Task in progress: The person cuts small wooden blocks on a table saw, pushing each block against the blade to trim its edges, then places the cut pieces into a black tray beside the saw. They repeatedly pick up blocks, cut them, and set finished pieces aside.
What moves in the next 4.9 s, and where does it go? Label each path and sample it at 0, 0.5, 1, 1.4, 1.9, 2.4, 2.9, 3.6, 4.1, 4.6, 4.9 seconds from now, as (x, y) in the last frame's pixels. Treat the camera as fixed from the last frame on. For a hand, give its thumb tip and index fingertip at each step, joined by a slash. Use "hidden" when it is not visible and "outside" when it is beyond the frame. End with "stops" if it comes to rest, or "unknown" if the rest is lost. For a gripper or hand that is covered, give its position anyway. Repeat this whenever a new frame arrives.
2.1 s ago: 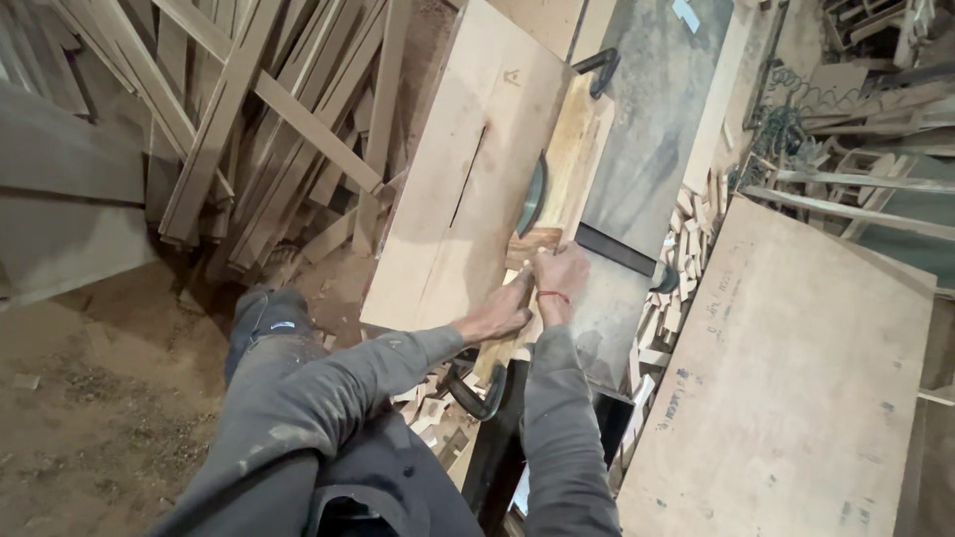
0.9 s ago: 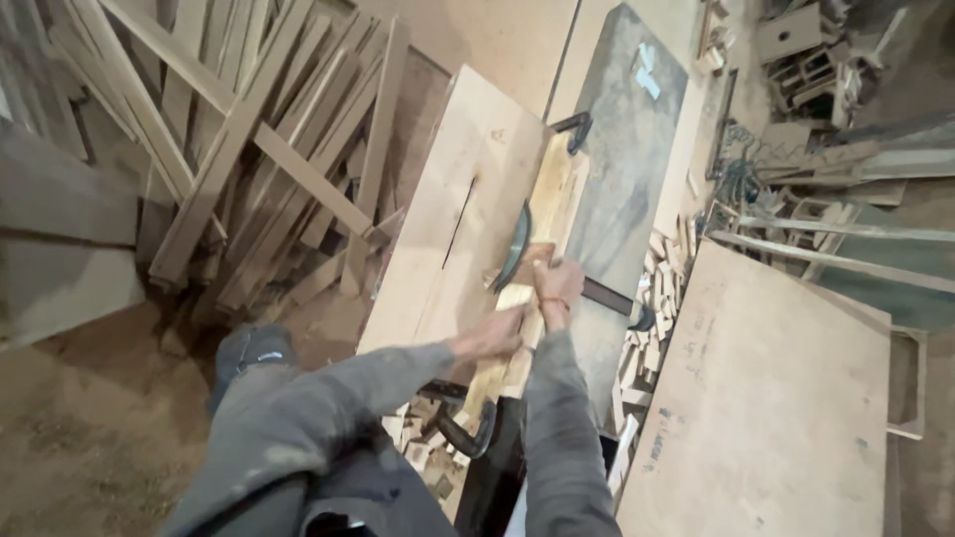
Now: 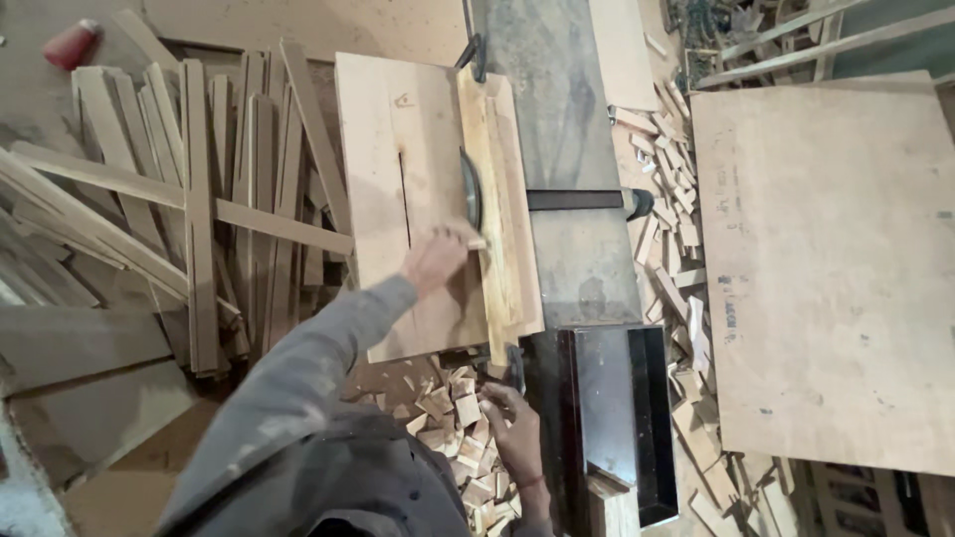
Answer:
reddish-brown wooden block: (494, 397) (502, 410) (634, 480) hidden hidden hidden hidden hidden hidden hidden hidden
square wooden block with pale edge: hidden hidden hidden hidden hidden (655, 454) (560, 415) (560, 424) (572, 455) (546, 441) (532, 446)
stack of square wooden blocks: (612, 504) (612, 504) (624, 498) (618, 472) (610, 424) stops
left hand: (452, 255)/(453, 255) (490, 403)/(483, 396) (460, 420)/(458, 403) (439, 421)/(440, 404) (421, 409)/(421, 391) (452, 421)/(457, 404) (548, 422)/(553, 408) (556, 411)/(554, 400) (552, 445)/(577, 427) (540, 434)/(541, 416) (519, 459)/(519, 431)
right hand: (485, 403)/(487, 388) (493, 436)/(499, 441) (609, 500)/(657, 501) (629, 468)/(649, 463) (615, 416)/(651, 431) (686, 482)/(652, 431) (539, 444)/(594, 416) (584, 446)/(576, 422) (578, 469)/(594, 457) (574, 453)/(566, 437) (548, 439)/(551, 430)

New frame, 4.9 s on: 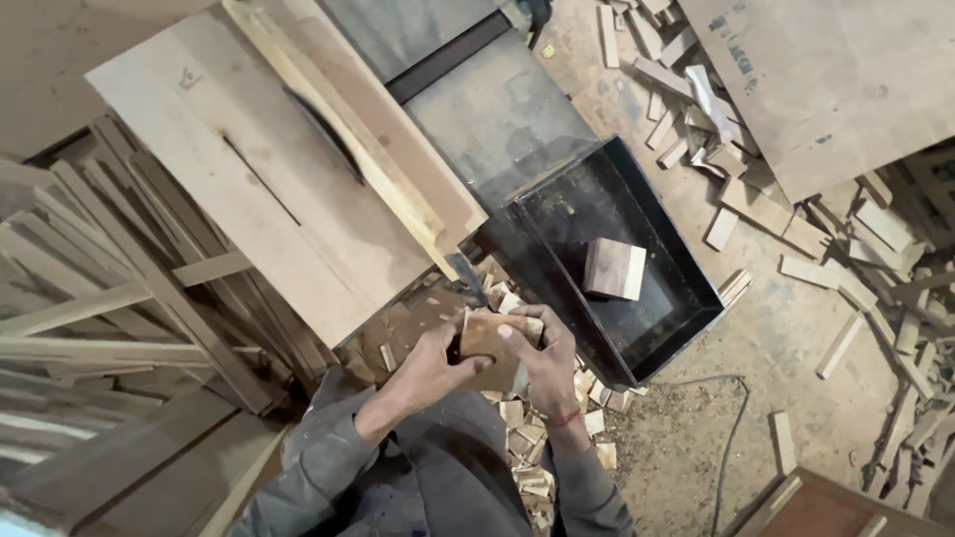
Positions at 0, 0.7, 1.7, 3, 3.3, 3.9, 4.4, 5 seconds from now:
square wooden block with pale edge: (495, 343) (473, 335) (447, 328) (375, 188) (375, 187) (353, 163) (338, 149) (331, 134)
left hand: (486, 362)/(481, 335) (433, 352)/(447, 319) (407, 346)/(417, 319) (386, 227)/(363, 191) (393, 228)/(366, 190) (378, 206)/(351, 164) (374, 193)/(346, 150) (372, 183)/(342, 141)
right hand: (504, 330)/(510, 317) (494, 341)/(492, 321) (483, 336)/(472, 306) (396, 189)/(408, 184) (394, 189)/(405, 183) (374, 163)/(383, 158) (361, 137)/(368, 134) (349, 127)/(359, 120)

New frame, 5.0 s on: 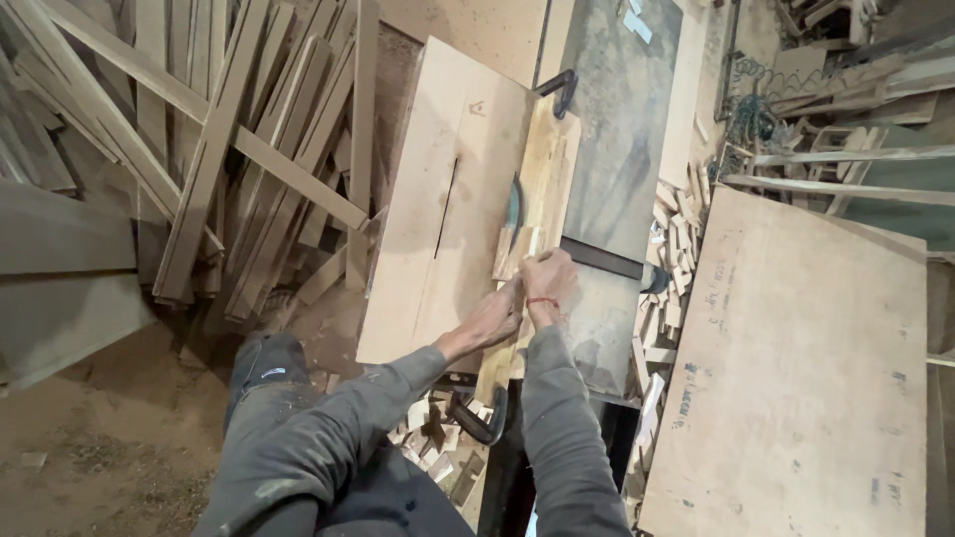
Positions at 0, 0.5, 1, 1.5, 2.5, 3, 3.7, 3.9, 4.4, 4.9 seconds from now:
square wooden block with pale edge: (519, 251) (521, 247) (533, 218) (511, 350) (466, 367) (489, 340) (505, 316) (505, 314) (511, 287) (515, 268)
left hand: (515, 308)/(524, 264) (521, 312)/(531, 282) (448, 346)/(459, 310) (473, 315)/(480, 291) (452, 349)/(452, 344) (459, 351)/(467, 357) (491, 351)/(506, 324) (492, 362)/(506, 317) (498, 341)/(510, 296) (508, 317)/(516, 273)
right hand: (531, 257)/(538, 259) (537, 254)/(541, 253) (537, 216)/(544, 218) (536, 367)/(531, 358) (494, 397)/(516, 379) (508, 360)/(512, 350) (517, 329)/(524, 328) (516, 326)/(520, 328) (524, 294)/(528, 300) (532, 253)/(534, 281)

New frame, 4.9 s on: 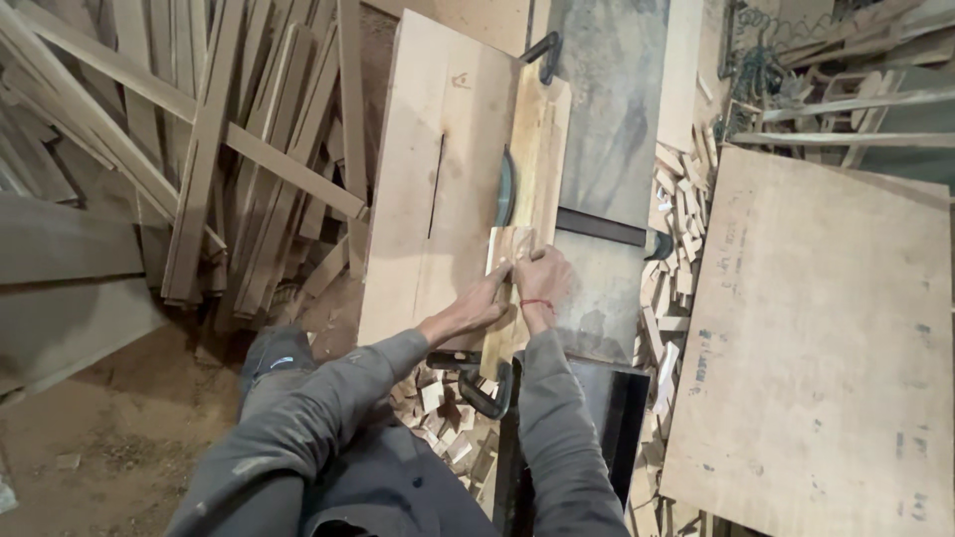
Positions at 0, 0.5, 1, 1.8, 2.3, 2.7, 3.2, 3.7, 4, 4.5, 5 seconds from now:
square wooden block with pale edge: (510, 249) (514, 237) (517, 221) (532, 185) (499, 347) (477, 357) (513, 379) (482, 391) (479, 389) (484, 329) (508, 286)
pale wood offcut strip: hidden hidden hidden (495, 208) (495, 208) (495, 208) (495, 208) (475, 167) (459, 262) hidden hidden
left hand: (506, 299)/(512, 254) (515, 305)/(520, 253) (515, 288)/(519, 243) (460, 322)/(475, 297) (475, 344)/(500, 319) (452, 362)/(469, 343) (444, 217)/(439, 195) (473, 152)/(469, 124) (469, 247)/(479, 235) (454, 327)/(454, 303) (498, 336)/(500, 289)
right hand: (527, 232)/(531, 261) (528, 224)/(533, 242) (531, 214)/(536, 225) (540, 157)/(550, 188) (522, 361)/(524, 354) (506, 373)/(505, 360) (513, 389)/(527, 368) (486, 409)/(495, 391) (487, 405)/(496, 387) (495, 346)/(503, 338) (513, 302)/(530, 301)

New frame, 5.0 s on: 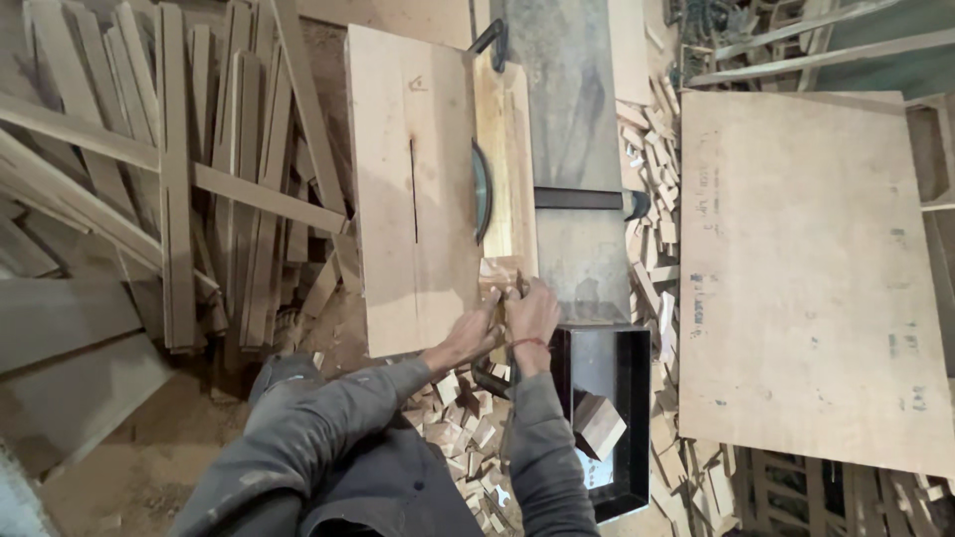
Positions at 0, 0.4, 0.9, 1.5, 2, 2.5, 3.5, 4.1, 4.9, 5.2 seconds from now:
square wooden block with pale edge: (501, 276) (501, 270) (500, 240) (500, 229) (501, 224) (502, 216) (479, 325) (501, 351) (490, 312) (501, 289)
left hand: (501, 325)/(495, 280) (510, 327)/(500, 278) (513, 291)/(503, 242) (517, 288)/(509, 236) (521, 283)/(513, 235) (529, 272)/(520, 226) (457, 305)/(469, 297) (438, 284)/(443, 276) (472, 331)/(472, 334) (486, 319)/(489, 291)
right hand: (509, 289)/(525, 285) (510, 281)/(524, 282) (504, 248)/(523, 248) (511, 232)/(523, 229) (512, 228)/(523, 223) (511, 219)/(523, 214) (502, 338)/(502, 330) (493, 353)/(497, 333) (496, 338)/(495, 330) (511, 294)/(518, 293)

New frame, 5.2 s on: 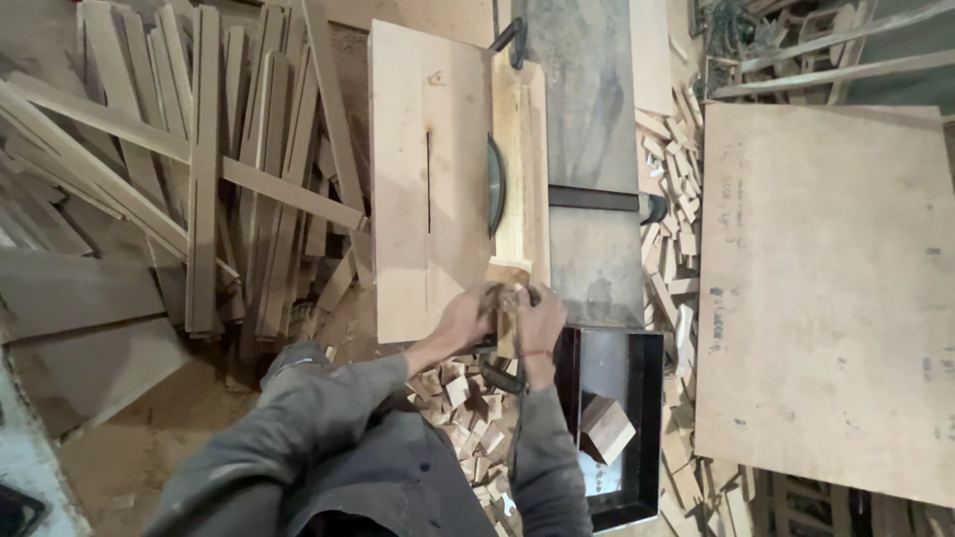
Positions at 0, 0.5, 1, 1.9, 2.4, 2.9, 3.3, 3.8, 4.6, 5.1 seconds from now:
square wooden block with pale edge: (509, 280) (514, 270) (514, 239) (516, 218) (517, 209) (524, 185) (494, 326) (502, 400) (598, 418) (616, 435)
left hand: (492, 310)/(496, 282) (512, 310)/(516, 267) (518, 289)/(517, 242) (521, 273)/(518, 224) (527, 263)/(519, 211) (523, 283)/(525, 250) (464, 324)/(468, 312) (447, 291)/(482, 291) (433, 393)/(444, 375) (486, 411)/(497, 393)
right hand: (519, 286)/(526, 286) (522, 282)/(535, 284) (530, 246)/(536, 249) (526, 222)/(537, 222) (524, 215)/(536, 215) (525, 189)/(540, 188) (514, 341)/(517, 329) (491, 408)/(500, 391) (576, 409)/(611, 428) (652, 458)/(609, 405)

